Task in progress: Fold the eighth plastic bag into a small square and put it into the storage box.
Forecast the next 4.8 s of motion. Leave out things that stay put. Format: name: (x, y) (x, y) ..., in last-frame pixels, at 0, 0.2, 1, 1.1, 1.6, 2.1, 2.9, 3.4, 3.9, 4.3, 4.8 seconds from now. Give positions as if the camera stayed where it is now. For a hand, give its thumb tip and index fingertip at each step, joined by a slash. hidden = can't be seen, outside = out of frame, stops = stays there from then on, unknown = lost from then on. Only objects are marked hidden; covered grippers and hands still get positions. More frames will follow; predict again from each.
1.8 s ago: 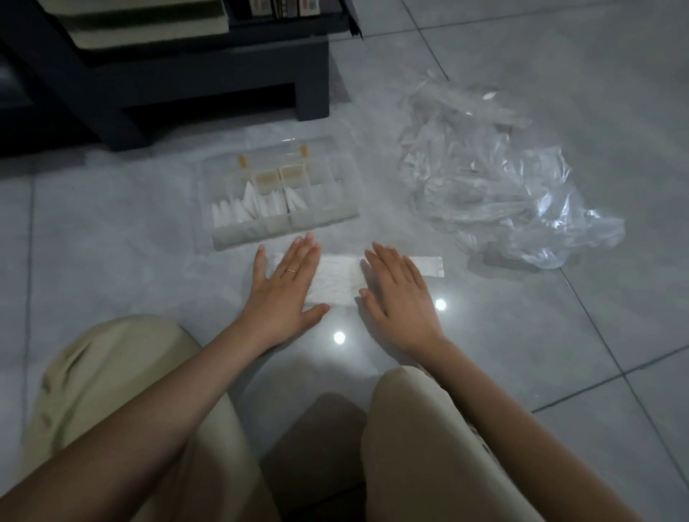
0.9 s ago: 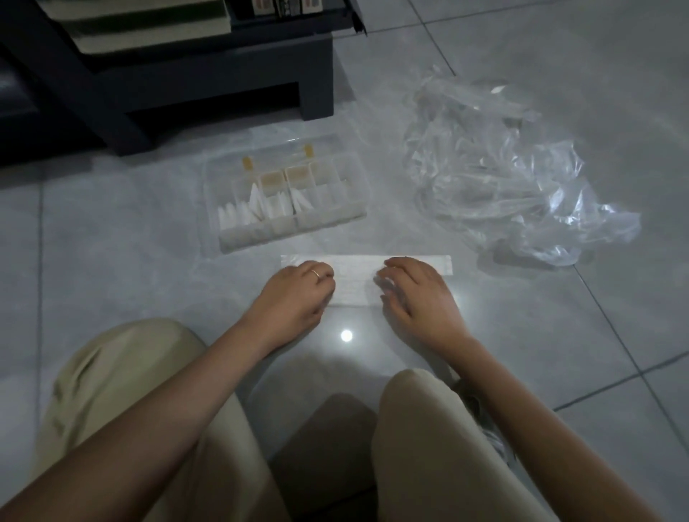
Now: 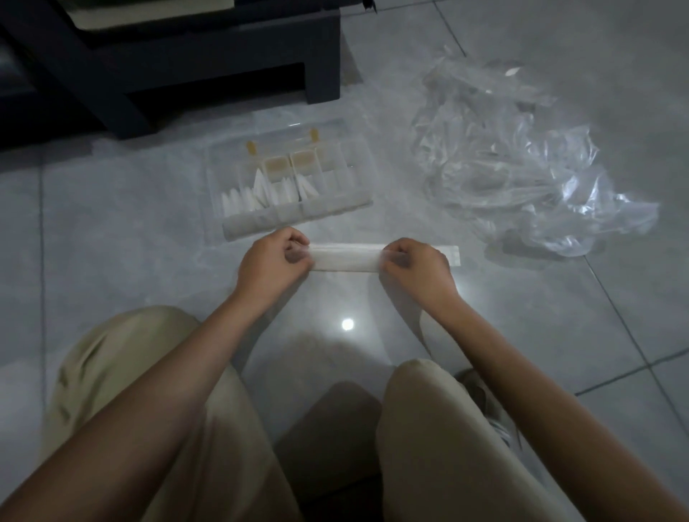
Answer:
white folded plastic bag: (355, 257) (354, 257) (356, 257) (356, 256) (356, 255) (359, 256) (346, 257) (354, 257) (362, 258) (363, 269) (365, 282)
left hand: (308, 259)/(307, 246) (307, 257)/(298, 242) (296, 240)/(293, 242) (296, 240)/(293, 243) (292, 236)/(290, 241) (309, 247)/(310, 232) (337, 279)/(314, 229) (334, 284)/(304, 231) (334, 287)/(290, 228) (371, 308)/(352, 246) (379, 317)/(363, 256)
right hand: (389, 257)/(384, 259) (389, 251)/(388, 255) (393, 244)/(395, 247) (394, 244)/(396, 248) (399, 239)/(397, 247) (401, 240)/(399, 245) (349, 254)/(359, 224) (365, 272)/(369, 236) (410, 254)/(414, 229) (402, 277)/(404, 265) (390, 299)/(381, 270)

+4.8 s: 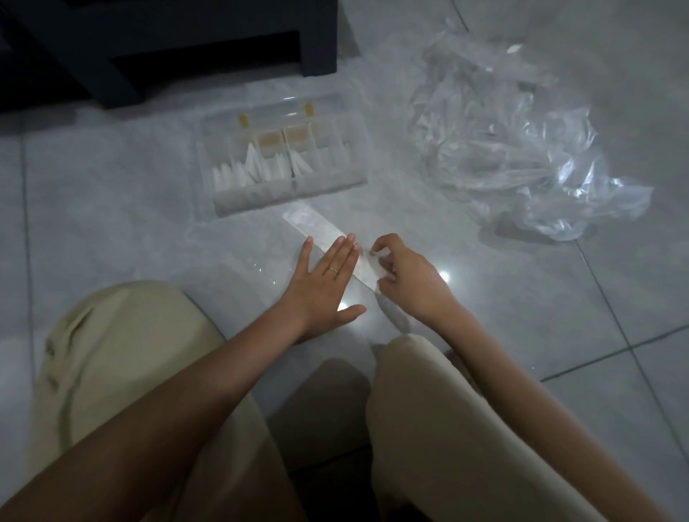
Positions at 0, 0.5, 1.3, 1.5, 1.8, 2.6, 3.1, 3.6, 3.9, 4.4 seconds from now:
white folded plastic bag: (357, 262) (358, 266) (354, 259) (354, 258) (347, 251) (352, 252) (355, 253) (338, 244) stops
left hand: (370, 296)/(356, 235) (366, 301)/(356, 238) (367, 301)/(371, 249) (364, 301)/(370, 249) (372, 281)/(358, 269) (358, 263)/(352, 266) (352, 253)/(346, 243) (359, 306)/(354, 255) (362, 306)/(355, 253) (359, 300)/(357, 254)
right hand: (382, 279)/(374, 249) (395, 279)/(368, 265) (402, 283)/(378, 281) (397, 278)/(384, 285) (375, 273)/(387, 290) (409, 303)/(393, 285) (402, 313)/(390, 294) (402, 307)/(387, 288) (408, 267)/(403, 274) (397, 266)/(395, 270)

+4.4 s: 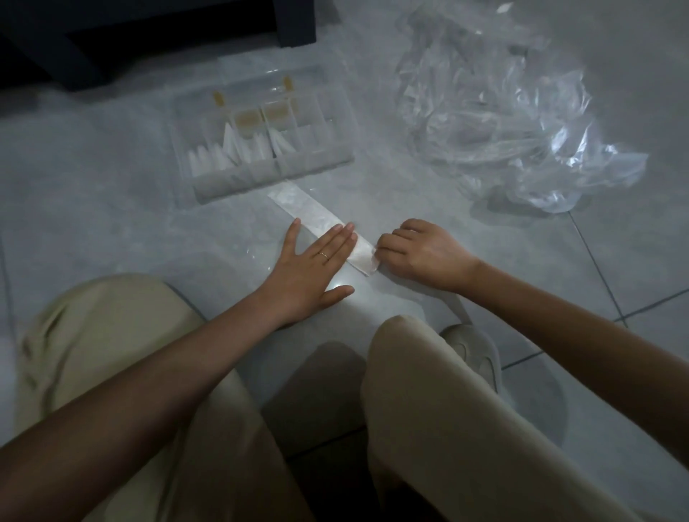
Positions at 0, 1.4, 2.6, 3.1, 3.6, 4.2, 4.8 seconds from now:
white folded plastic bag: (323, 224) (375, 235) (378, 231) (381, 233) (382, 235) (373, 228) (366, 233)
left hand: (350, 283)/(346, 236) (364, 236)/(360, 253) (370, 233)/(360, 251) (371, 240)/(364, 248) (372, 243)/(366, 249) (375, 241)/(370, 207) (358, 303)/(357, 244)
right hand: (388, 247)/(386, 251) (380, 219)/(382, 226) (389, 214)/(392, 227) (389, 212)/(391, 226) (389, 213)/(392, 228) (389, 215)/(391, 229) (390, 207)/(402, 210)

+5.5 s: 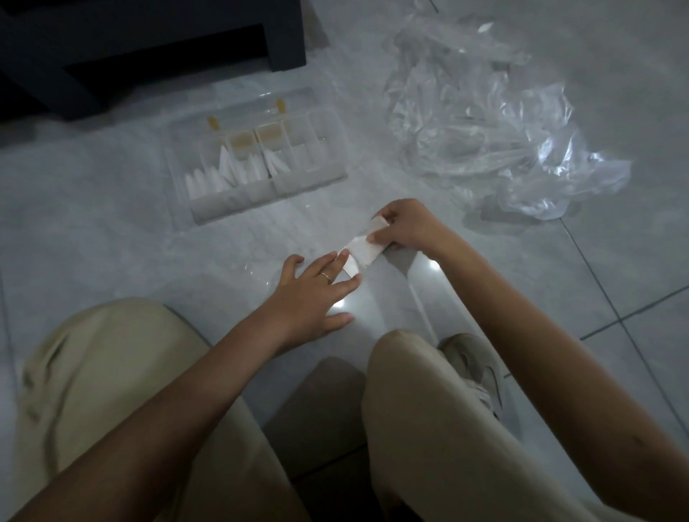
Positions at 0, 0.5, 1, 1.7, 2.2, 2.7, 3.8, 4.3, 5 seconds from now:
white folded plastic bag: (364, 246) (348, 247) (357, 253) (358, 252) (361, 264) (340, 253) (355, 268) (348, 260) (346, 239)
left hand: (353, 310)/(362, 270) (336, 255)/(336, 228) (335, 258)/(346, 248) (351, 263)/(350, 256) (352, 262)/(343, 226) (338, 257)/(335, 247) (336, 256)/(348, 253) (341, 247)/(339, 246) (337, 228)/(341, 228)
right hand: (369, 239)/(375, 226) (364, 246)/(365, 239) (366, 251)/(359, 241) (383, 247)/(377, 244) (387, 247)/(384, 252) (349, 254)/(356, 230) (377, 258)/(358, 258) (374, 250)/(354, 254) (361, 217)/(349, 237)

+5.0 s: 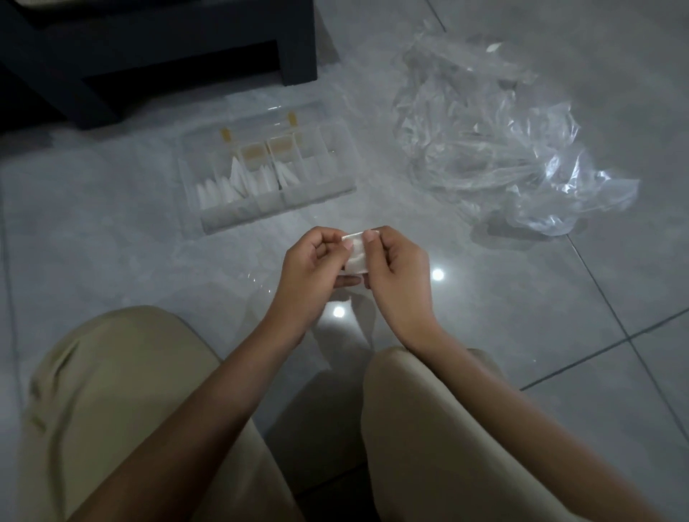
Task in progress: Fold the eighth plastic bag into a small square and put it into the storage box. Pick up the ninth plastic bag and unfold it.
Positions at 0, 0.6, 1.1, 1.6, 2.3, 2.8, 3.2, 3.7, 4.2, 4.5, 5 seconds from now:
white folded plastic bag: (356, 253) (317, 204) (298, 147) (284, 174) (296, 170) stops
clear crumpled plastic bag: hidden hidden hidden hidden (479, 168) (481, 123) (384, 216) (397, 217) (378, 245) (375, 251) (394, 233)
left hand: (347, 241)/(352, 242) (295, 182)/(300, 190) (291, 202)/(285, 189) (294, 187)/(275, 159) (337, 222)/(341, 204) (363, 231)/(366, 200) (401, 246)/(371, 179) (388, 231)/(371, 195) (373, 229)/(380, 193) (358, 231)/(374, 199) (343, 203)/(340, 201)
right hand: (372, 231)/(359, 250) (319, 203)/(316, 219) (303, 143)/(310, 148) (296, 175)/(293, 174) (444, 206)/(435, 189) (456, 205)/(459, 150) (383, 238)/(393, 170) (436, 231)/(448, 167) (430, 220)/(415, 188) (394, 239)/(397, 206) (475, 229)/(471, 195)

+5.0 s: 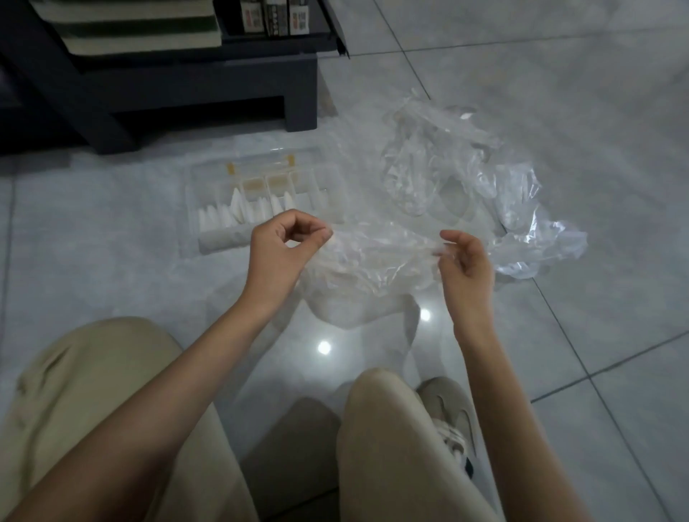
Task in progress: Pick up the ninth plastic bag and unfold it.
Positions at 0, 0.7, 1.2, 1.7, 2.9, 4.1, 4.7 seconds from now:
clear crumpled plastic bag: (371, 262) (363, 277) (367, 270) (371, 252) (330, 235) (362, 227) (353, 292)
left hand: (327, 232)/(324, 230) (344, 245)/(340, 229) (337, 235)/(331, 199) (334, 241)/(329, 213) (263, 218)/(266, 211) (266, 223)/(265, 217) (279, 297)/(268, 291)
right hand: (444, 263)/(440, 233) (414, 245)/(414, 240) (426, 244)/(432, 238) (422, 251)/(431, 234) (403, 259)/(394, 261) (465, 267)/(473, 248) (421, 333)/(427, 280)

